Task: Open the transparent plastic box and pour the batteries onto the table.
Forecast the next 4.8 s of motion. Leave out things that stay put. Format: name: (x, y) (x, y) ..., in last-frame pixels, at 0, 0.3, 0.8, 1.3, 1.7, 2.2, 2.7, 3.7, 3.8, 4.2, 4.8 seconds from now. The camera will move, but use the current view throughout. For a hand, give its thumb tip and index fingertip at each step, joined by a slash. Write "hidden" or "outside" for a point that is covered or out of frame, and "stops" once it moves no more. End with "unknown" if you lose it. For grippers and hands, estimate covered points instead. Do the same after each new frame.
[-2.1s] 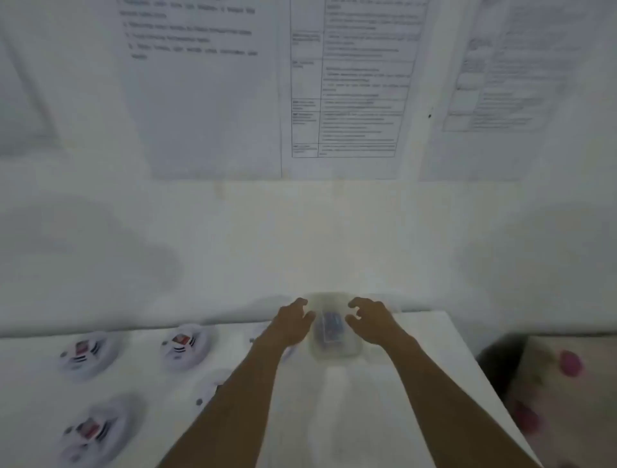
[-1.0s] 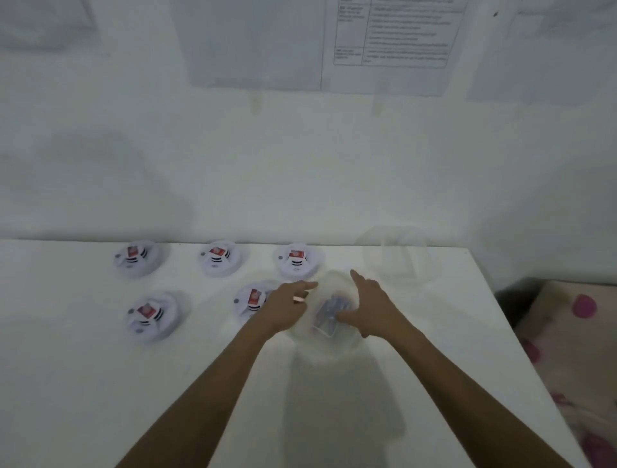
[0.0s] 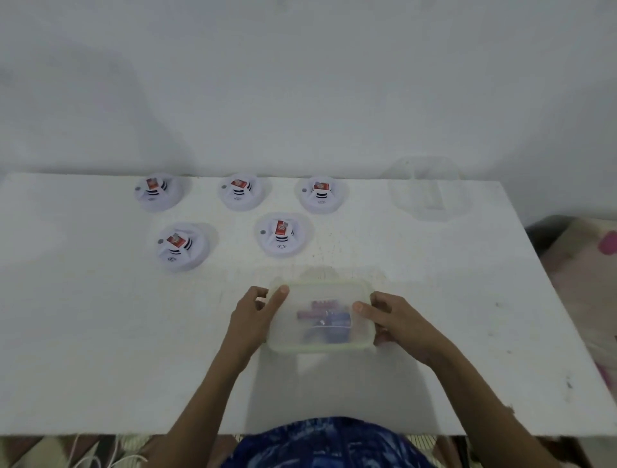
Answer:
transparent plastic battery box: (321, 320) (322, 321) (321, 320) (323, 329) (324, 332) (324, 332) (324, 332) (323, 344) (323, 344) (323, 344) (332, 325)
clear lid with green rim: (321, 316) (322, 316) (321, 316) (325, 323) (325, 328) (325, 329) (324, 329) (342, 299) (339, 300) (340, 314) (386, 304)
left hand: (285, 285)/(278, 297) (286, 285)/(277, 294) (283, 284)/(279, 302) (285, 295)/(279, 280) (304, 318)/(299, 301) (303, 320)/(300, 318) (307, 319)/(307, 318) (279, 294)/(293, 299) (282, 296)/(292, 305) (285, 306)/(302, 295) (310, 304)/(307, 284)
right hand: (354, 304)/(361, 316) (353, 304)/(346, 304) (352, 303)/(360, 271) (354, 315)/(351, 303) (350, 318)/(348, 326) (347, 320)/(338, 322) (347, 319)/(336, 317) (400, 287)/(392, 294) (395, 291)/(389, 294) (371, 313)/(372, 286) (420, 300)/(416, 273)

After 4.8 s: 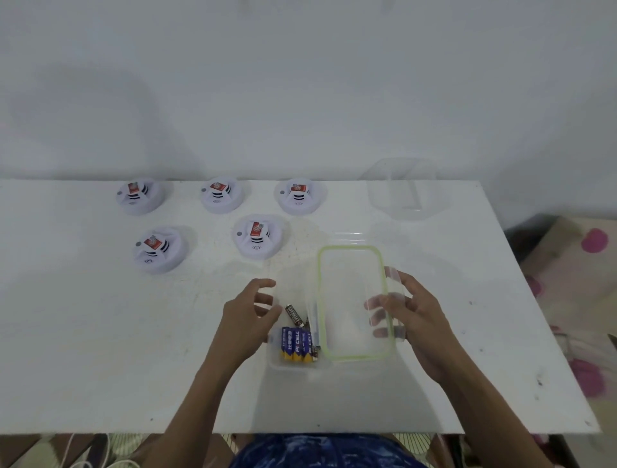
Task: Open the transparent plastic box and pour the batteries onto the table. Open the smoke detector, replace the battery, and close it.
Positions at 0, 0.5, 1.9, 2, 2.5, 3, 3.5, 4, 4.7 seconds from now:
transparent plastic battery box: (300, 323) (350, 257) (366, 192) stops
clear lid with green rim: (355, 302) (449, 242) (462, 198) stops
white round smoke detector: (257, 235) (257, 235) (257, 235) (257, 235) (257, 235) (262, 234) (248, 243) (226, 250) (222, 256)
left hand: (279, 302)/(277, 283) (326, 240)/(322, 225) (352, 175)/(344, 168) (350, 177)/(344, 171) (283, 214)/(282, 207) (259, 236)/(251, 233) (245, 225)/(234, 222) (198, 224)/(237, 227) (185, 231)/(239, 232)
right hand: (383, 297)/(380, 270) (482, 240)/(482, 217) (485, 188)/(490, 177) (477, 186)/(478, 175) (355, 207)/(346, 203) (277, 240)/(278, 243) (267, 240)/(257, 231) (225, 247)/(227, 237) (189, 253)/(238, 228)

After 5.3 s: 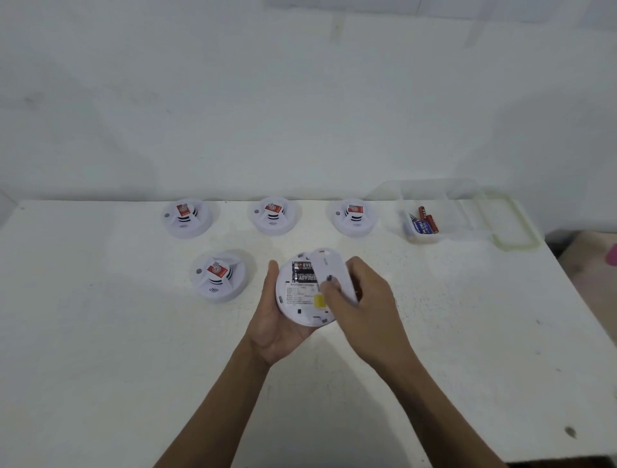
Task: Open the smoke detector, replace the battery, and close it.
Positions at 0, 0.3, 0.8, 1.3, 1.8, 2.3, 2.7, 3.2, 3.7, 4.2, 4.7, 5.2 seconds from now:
white round smoke detector: (308, 289) (294, 286) (293, 293) (297, 298) (302, 297) (302, 298) (302, 295) (299, 298) (303, 300) (303, 297) (314, 292) (360, 274)
white detector mounting plate: (334, 278) (380, 286) (347, 316) hidden hidden hidden hidden (357, 329) stops
pair of black Eveready batteries: (305, 272) (293, 269) (292, 277) (297, 281) (301, 281) (303, 282) (306, 278) (293, 275) (305, 274) (317, 274) (349, 257) (464, 209)
left hand: (288, 264)/(326, 260) (280, 264)/(318, 262) (280, 271)/(318, 268) (281, 275)/(314, 264) (282, 275)/(317, 265) (286, 277)/(314, 264) (286, 273)/(315, 262) (283, 272)/(314, 269) (287, 283)/(315, 276) (289, 271)/(320, 269) (293, 267)/(329, 265) (344, 247)/(372, 249)
right hand: (325, 278)/(331, 286) (374, 276)/(378, 296) (338, 319)/(351, 318) (324, 291)/(327, 288) (313, 285)/(320, 278) (312, 278)/(318, 276) (311, 271)/(326, 269) (300, 282)/(298, 275) (305, 288)/(286, 276) (304, 275)/(304, 265) (339, 265)/(326, 254) (457, 211)/(450, 204)

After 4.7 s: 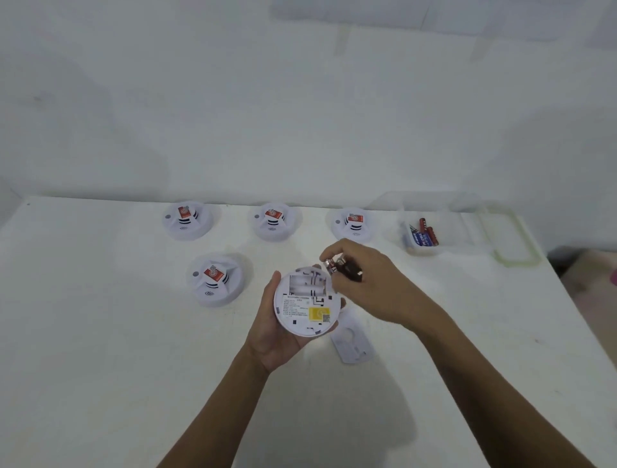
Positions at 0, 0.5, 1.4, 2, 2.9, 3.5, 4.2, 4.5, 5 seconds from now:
white round smoke detector: (308, 301) (353, 286) (403, 280) (405, 282) (388, 287) (354, 289) (306, 310) (300, 308) (297, 297)
pair of black Eveready batteries: (344, 267) (465, 223) (472, 239) stops
blue and yellow battery: hidden hidden hidden hidden (424, 217) (414, 222) (313, 287) (301, 282) (292, 274)
blue and yellow battery: hidden hidden hidden hidden hidden (434, 243) (336, 302) (324, 282) (319, 269)
left hand: (287, 275)/(325, 274) (341, 257)/(369, 260) (393, 258)/(417, 260) (396, 260)/(417, 259) (377, 267)/(403, 265) (342, 265)/(373, 264) (289, 284)/(323, 280) (281, 280)/(315, 278) (279, 272)/(313, 270)
right hand: (333, 275)/(321, 264) (457, 225)/(451, 218) (464, 207)/(457, 201) (425, 240)/(425, 236) (422, 221)/(420, 220) (417, 228)/(419, 218) (312, 290)/(302, 279) (307, 298)/(291, 282) (305, 294)/(288, 276)

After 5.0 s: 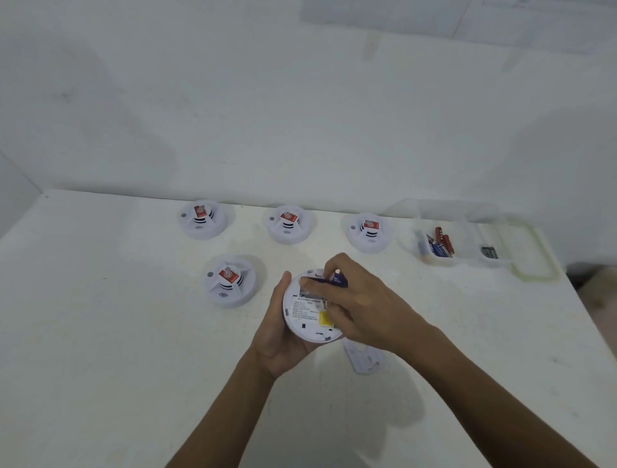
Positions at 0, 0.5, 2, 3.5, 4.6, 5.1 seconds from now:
white round smoke detector: (315, 306) (315, 298) (312, 292) (303, 292) (309, 288) (309, 286)
white detector mounting plate: (362, 353) (362, 353) hidden (372, 304) (314, 288) (314, 285)
blue and yellow battery: (338, 279) (342, 279) (312, 280) (303, 281) hidden hidden
left hand: (299, 281)/(332, 279) (297, 272)/(332, 269) (287, 271)/(325, 268) (292, 269)/(327, 271) (291, 266)/(324, 262) (291, 264)/(323, 257)
right hand: (324, 303)/(307, 284) (342, 280)/(336, 269) (321, 297)/(326, 281) (364, 285)/(363, 302) (293, 306)/(316, 279) (294, 295)/(315, 277)

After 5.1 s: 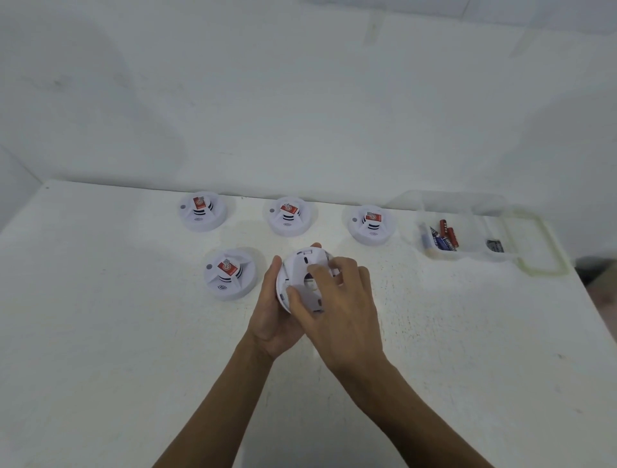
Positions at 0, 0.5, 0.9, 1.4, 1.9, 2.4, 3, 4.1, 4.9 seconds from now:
white round smoke detector: (308, 281) (309, 284) (308, 282) (326, 280) (331, 285) stops
left hand: (289, 258)/(322, 251) (290, 259)/(323, 251) (290, 254)/(319, 254) (299, 266)/(305, 245) (301, 275)/(306, 258) (303, 278)/(307, 262) (303, 279)/(307, 264) (308, 286)/(311, 264) (307, 287)/(311, 265)
right hand: (291, 290)/(313, 271) (291, 290)/(315, 270) (295, 284)/(316, 259) (343, 272)/(336, 263) (358, 278)/(342, 268) (357, 281)/(343, 269) (357, 281)/(343, 269) (358, 280)/(350, 267) (361, 284)/(349, 270)

